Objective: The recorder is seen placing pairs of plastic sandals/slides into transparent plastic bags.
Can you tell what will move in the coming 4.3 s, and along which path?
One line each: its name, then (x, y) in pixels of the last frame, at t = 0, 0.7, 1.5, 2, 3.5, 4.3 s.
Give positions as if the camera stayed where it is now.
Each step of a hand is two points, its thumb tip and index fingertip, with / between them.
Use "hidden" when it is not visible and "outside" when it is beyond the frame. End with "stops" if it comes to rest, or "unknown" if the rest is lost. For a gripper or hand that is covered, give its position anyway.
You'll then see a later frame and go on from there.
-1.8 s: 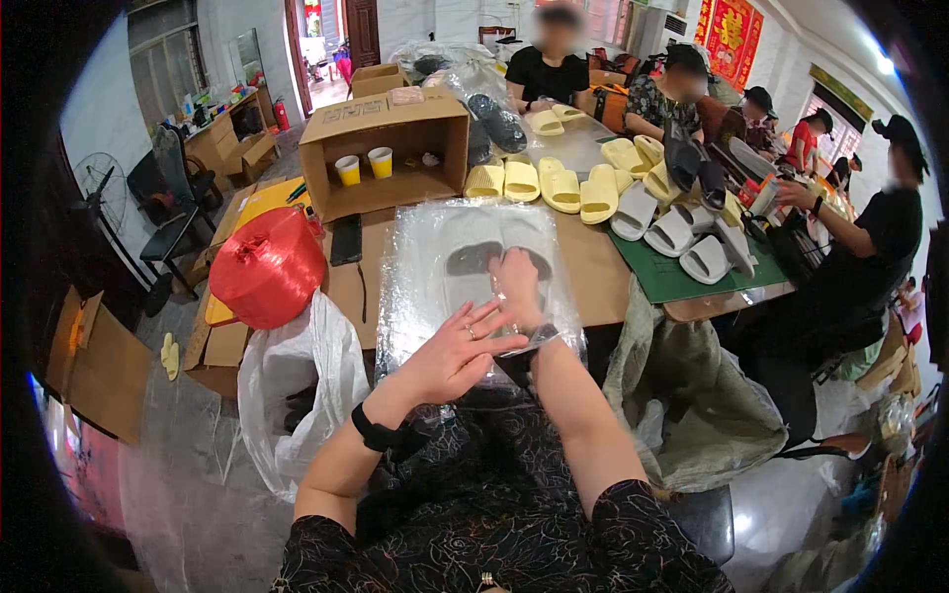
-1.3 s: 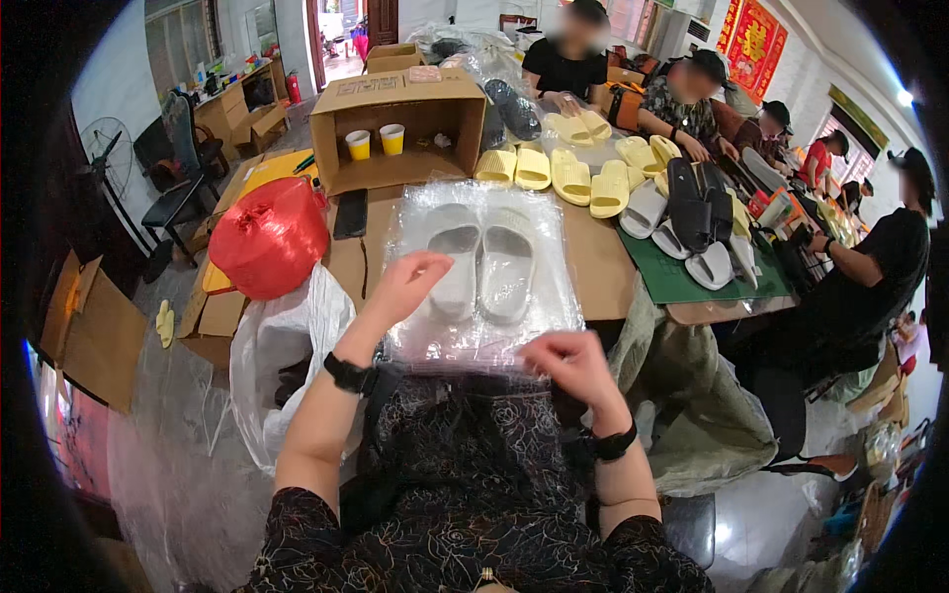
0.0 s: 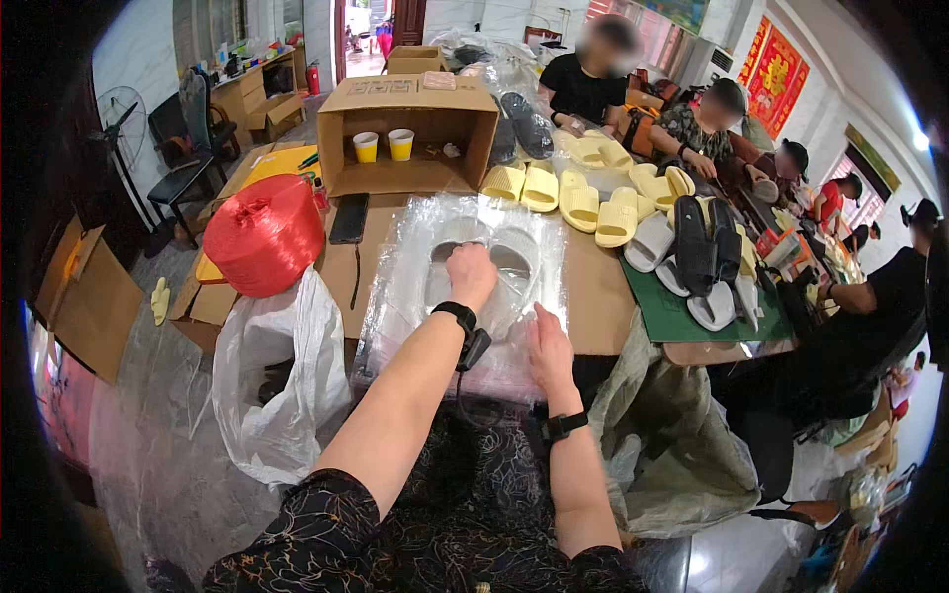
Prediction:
pair of light gray slides: (486, 270) (254, 298) (299, 358) (294, 372) hidden hidden
clear plastic bag: (477, 288) (253, 319) (296, 361) (293, 377) hidden hidden
left hand: (487, 263)/(477, 258) (248, 298)/(256, 292) (286, 362)/(292, 367) (281, 405)/(292, 409) (448, 341)/(457, 312) (449, 359)/(456, 324)
right hand: (528, 327)/(535, 307) (537, 324)/(545, 308) (538, 324)/(543, 315) (539, 323)/(544, 315) (538, 328)/(542, 318) (582, 213)/(596, 199)

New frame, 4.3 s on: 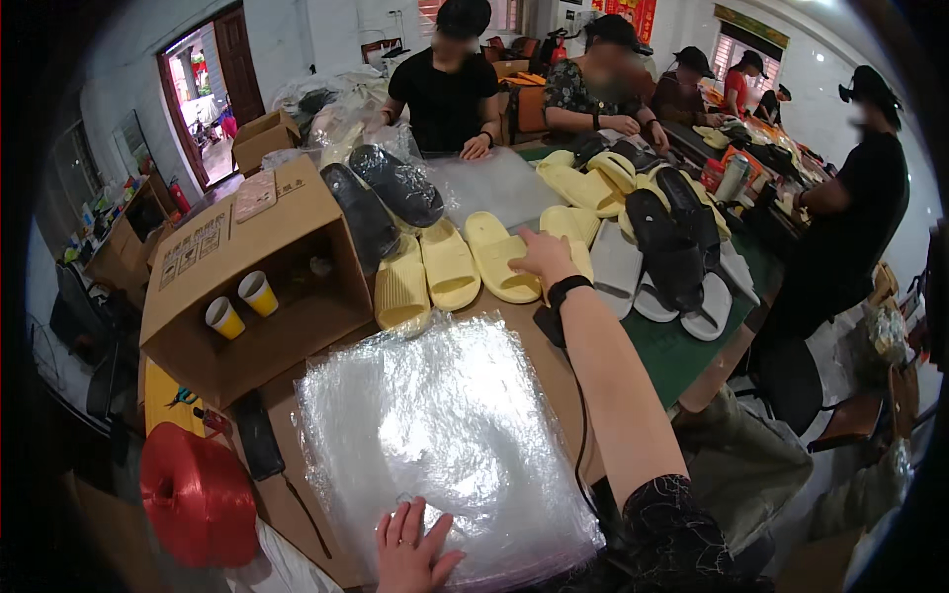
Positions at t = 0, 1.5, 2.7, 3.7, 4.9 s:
pair of yellow slides: (532, 254) (624, 362) (595, 475) (460, 510) (427, 488)
clear plastic bag: (445, 452) (445, 452) (432, 479) (441, 571) (432, 487)
left hand: (460, 553)/(445, 517) (454, 550)/(435, 500) (444, 546)/(428, 514) outside/(527, 568) (442, 439)/(422, 442)
right hand: (516, 266)/(525, 236) (643, 352)/(651, 343) (602, 447)/(595, 437) (469, 488)/(475, 477) (509, 477)/(501, 458)

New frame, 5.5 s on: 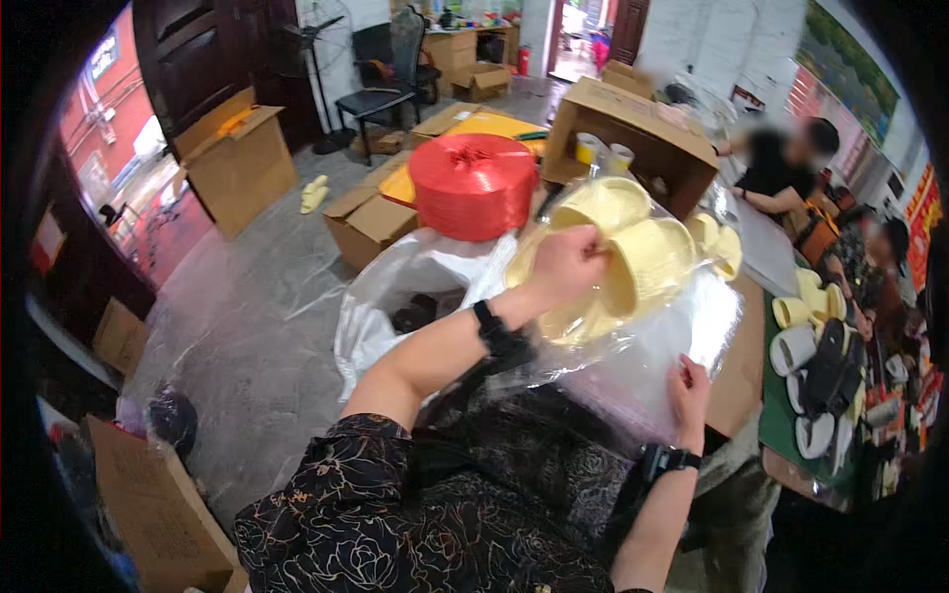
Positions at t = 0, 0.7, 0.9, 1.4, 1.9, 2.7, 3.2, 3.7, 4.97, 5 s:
pair of yellow slides: (608, 259) (422, 339) (457, 314) (443, 307) (443, 307) (443, 307) hidden hidden hidden hidden
clear plastic bag: (605, 270) (418, 340) (451, 318) (442, 307) (442, 307) (442, 307) hidden hidden hidden hidden
left hand: (598, 254)/(588, 252) (433, 327)/(429, 326) (458, 303)/(454, 297) (450, 330)/(446, 325) (482, 362)/(485, 366) (472, 324)/(474, 342) (470, 326)/(476, 330) (513, 313)/(518, 319) (469, 324)/(473, 332) (469, 322)/(473, 331)

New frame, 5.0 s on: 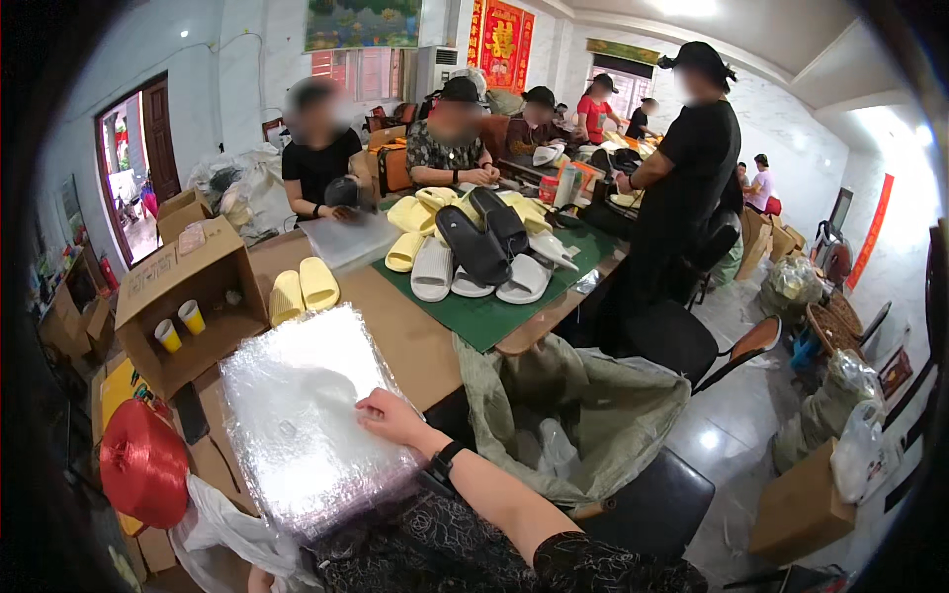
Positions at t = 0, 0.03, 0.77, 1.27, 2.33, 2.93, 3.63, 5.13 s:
pair of black slides: (482, 234) (482, 234) (482, 234) (482, 234) (482, 234) (482, 234) (410, 277) (403, 272)
light gray slide: (523, 279) (523, 279) (523, 279) (523, 279) (521, 278) (517, 298) (458, 327) (434, 336)
light gray slide: (473, 282) (473, 282) (473, 282) (473, 282) (473, 282) (473, 282) (388, 328) (393, 307)
light gray slide: (432, 268) (432, 268) (432, 268) (432, 268) (432, 268) (432, 268) (372, 295) (364, 289)
left hand: (264, 551)/(274, 550) (262, 551)/(273, 550) (330, 587)/(339, 570) (318, 463)/(307, 437) (320, 472)/(308, 444) (316, 477)/(305, 447) (320, 473)/(308, 445) (327, 465)/(312, 439)
right hand: (362, 421)/(360, 409) (364, 421)/(361, 409) (361, 418)/(359, 406) (362, 422)/(362, 409) (512, 274)/(533, 255) (513, 267)/(526, 259) (439, 307)/(458, 303) (397, 282)/(405, 258)

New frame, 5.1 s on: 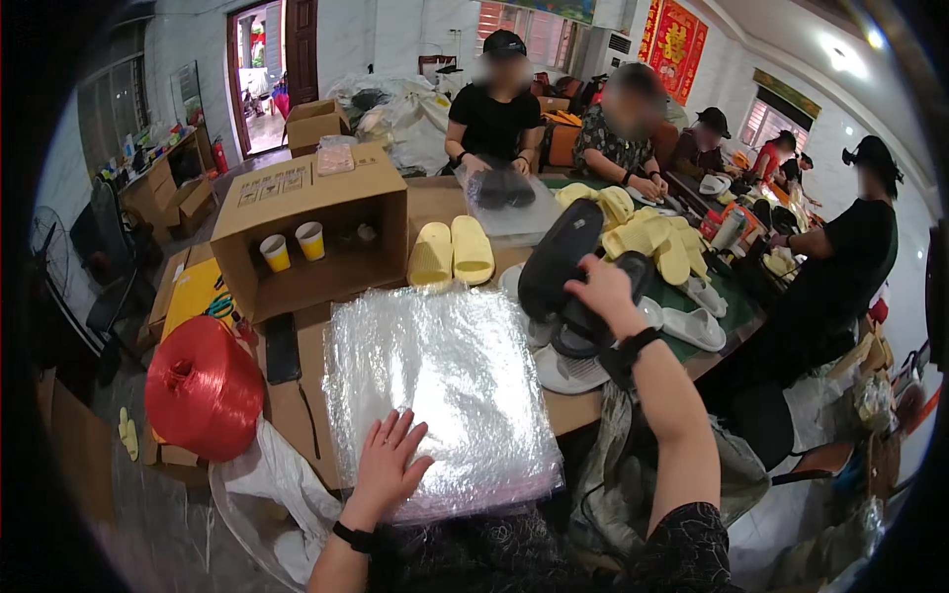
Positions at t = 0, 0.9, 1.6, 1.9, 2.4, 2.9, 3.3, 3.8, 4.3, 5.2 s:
pair of black slides: (581, 282) (429, 371) (432, 361) (486, 368) (492, 412) (590, 447) (582, 457) (517, 510) (435, 395) (429, 392)
clear plastic bag: (437, 397) (437, 397) (437, 397) (437, 397) (437, 397) (430, 398) (425, 402) (424, 403) (425, 425) (429, 390)
right hand: (569, 288)/(584, 265) (440, 365)/(472, 334) (439, 359)/(454, 346) (494, 361)/(516, 364) (491, 394)/(512, 397) (603, 441)/(603, 439) (597, 458)/(601, 450) (524, 501)/(553, 498) (436, 395)/(457, 391) (496, 423)/(487, 414)

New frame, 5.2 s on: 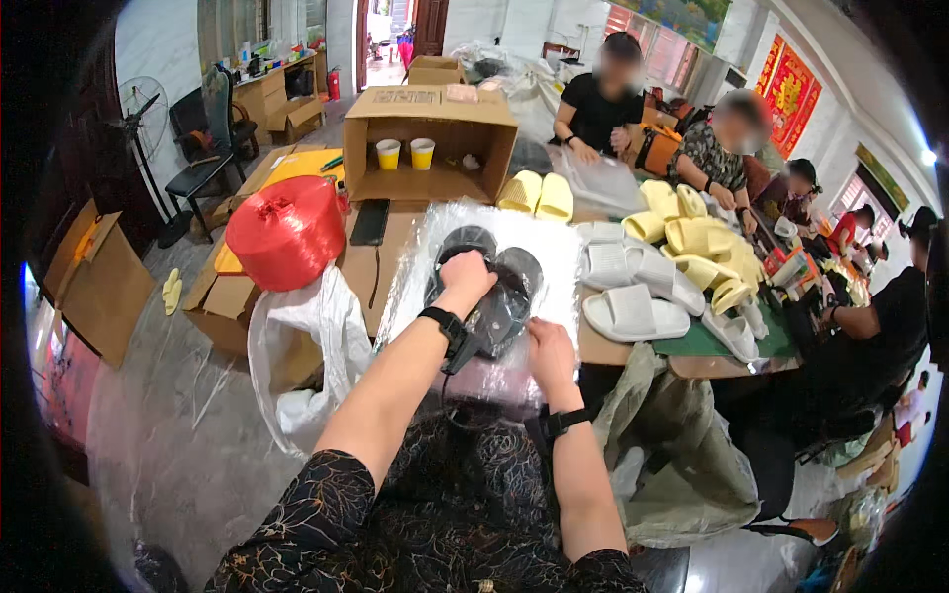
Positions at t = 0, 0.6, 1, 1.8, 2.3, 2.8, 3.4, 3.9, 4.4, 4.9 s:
pair of black slides: (486, 289) (370, 246) (288, 403) (329, 349) hidden hidden hidden hidden hidden hidden
clear plastic bag: (483, 301) (368, 257) (287, 400) (327, 351) hidden hidden hidden hidden hidden hidden
light gray slide: (636, 316) (636, 316) (636, 316) (636, 316) (636, 316) (637, 316) (660, 268) (635, 224) (512, 230) (434, 342)
light gray slide: hidden hidden hidden hidden hidden hidden (642, 283) (625, 272) (504, 275) (499, 314)
left hand: (493, 275)/(476, 268) (344, 242)/(340, 237) (270, 399)/(274, 401) (338, 362)/(333, 359) (319, 452)/(327, 435) (423, 356)/(435, 323) (462, 353)/(474, 324) (462, 356)/(473, 325) (463, 355)/(476, 326) (437, 336)/(452, 317)

